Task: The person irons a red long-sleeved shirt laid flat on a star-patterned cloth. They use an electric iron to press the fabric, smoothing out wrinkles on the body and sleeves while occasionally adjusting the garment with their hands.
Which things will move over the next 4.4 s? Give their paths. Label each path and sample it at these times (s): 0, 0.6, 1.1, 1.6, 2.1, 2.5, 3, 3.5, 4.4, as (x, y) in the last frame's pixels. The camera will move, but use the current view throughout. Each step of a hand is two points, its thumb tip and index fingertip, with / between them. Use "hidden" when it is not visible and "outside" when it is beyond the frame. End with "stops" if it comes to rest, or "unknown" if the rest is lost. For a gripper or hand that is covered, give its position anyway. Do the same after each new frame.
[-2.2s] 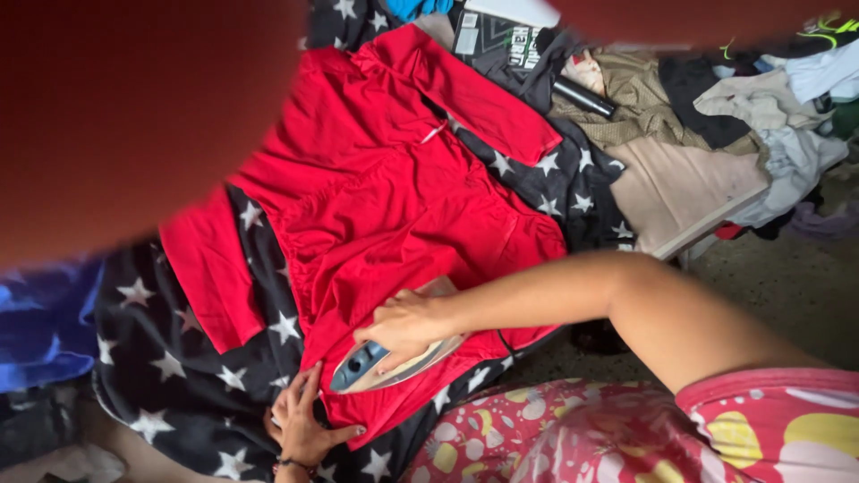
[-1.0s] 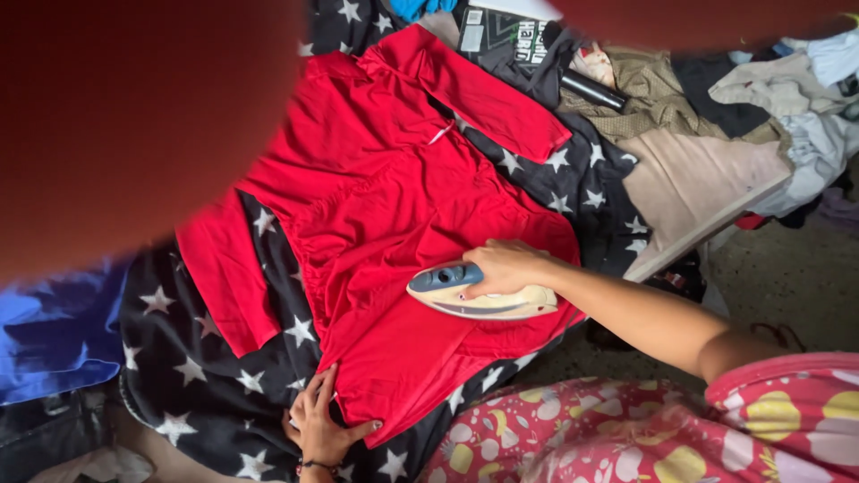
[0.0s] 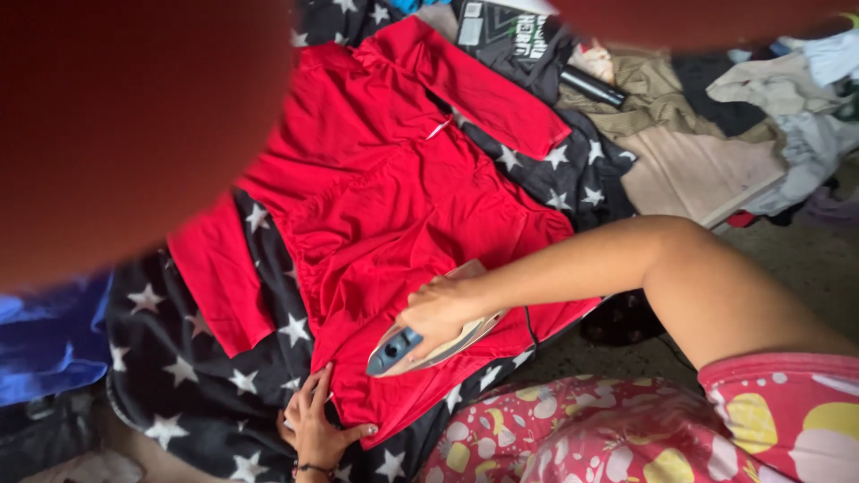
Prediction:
cream and blue electric iron: (434, 330) (481, 279) (419, 302) (424, 323) (494, 272) (481, 283) (395, 349) (440, 303) (440, 260)
left hand: (378, 431)/(331, 369) (377, 427)/(330, 365) (367, 423)/(323, 362) (371, 426)/(327, 361) (369, 422)/(326, 363) (367, 423)/(320, 365) (365, 422)/(320, 361) (371, 423)/(323, 362) (359, 417)/(318, 358)
right hand: (417, 364)/(385, 343) (461, 284)/(472, 265) (420, 340)/(386, 310) (406, 365)/(414, 326) (468, 278)/(484, 260) (451, 316)/(412, 293) (387, 384)/(381, 350) (422, 321)/(432, 293) (448, 271)/(447, 244)

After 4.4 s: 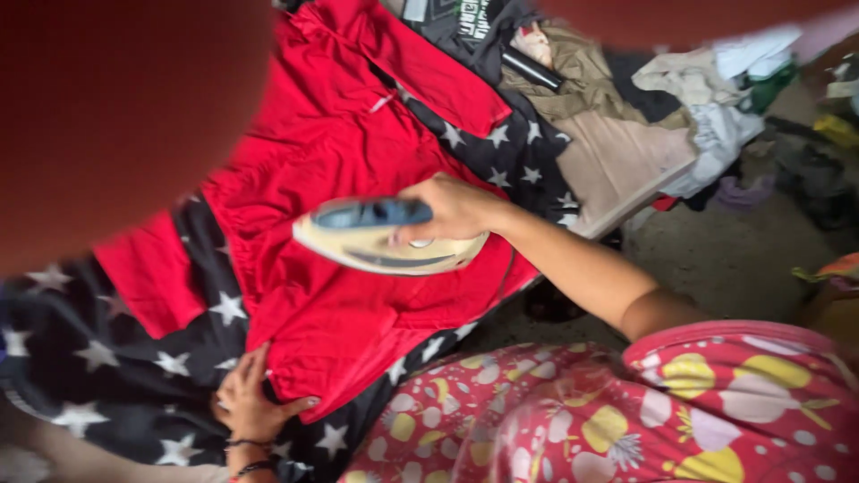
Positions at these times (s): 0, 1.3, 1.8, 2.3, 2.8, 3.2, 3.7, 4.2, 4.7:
cream and blue electric iron: (389, 235) (404, 285) (420, 267) (416, 267) (401, 280) (367, 305) (402, 266) (415, 266) (414, 266)
left hand: (313, 402)/(266, 343) (325, 407)/(279, 350) (320, 402)/(274, 348) (315, 398)/(266, 347) (311, 400)/(263, 347) (313, 392)/(261, 335) (311, 398)/(260, 342) (301, 396)/(247, 348) (367, 333)/(328, 302)
right hand: (398, 245)/(397, 218) (375, 301)/(394, 273) (396, 276)/(416, 259) (399, 274)/(415, 258) (380, 295)/(365, 270) (343, 339)/(328, 307) (380, 274)/(394, 252) (399, 263)/(415, 244) (427, 266)/(438, 252)

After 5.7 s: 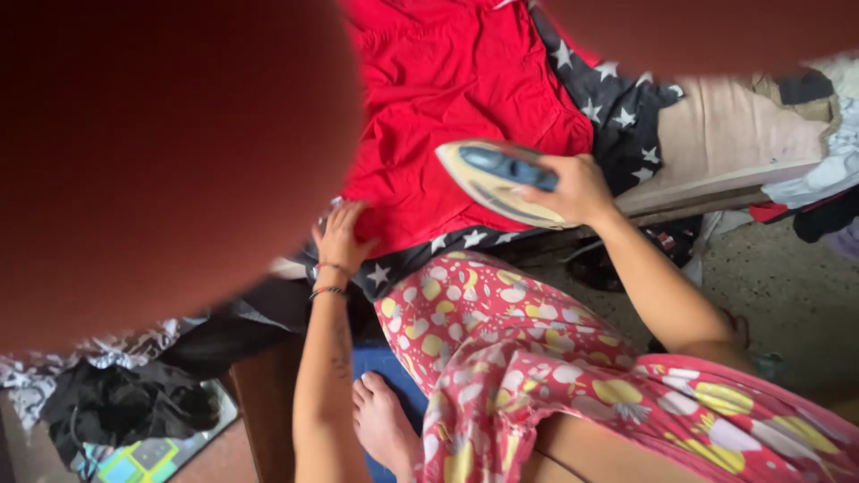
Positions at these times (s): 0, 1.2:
cream and blue electric iron: (507, 182) (441, 208)
left hand: (377, 241)/(361, 203) (372, 262)/(345, 214)
right hand: (517, 196)/(531, 169) (412, 214)/(427, 193)

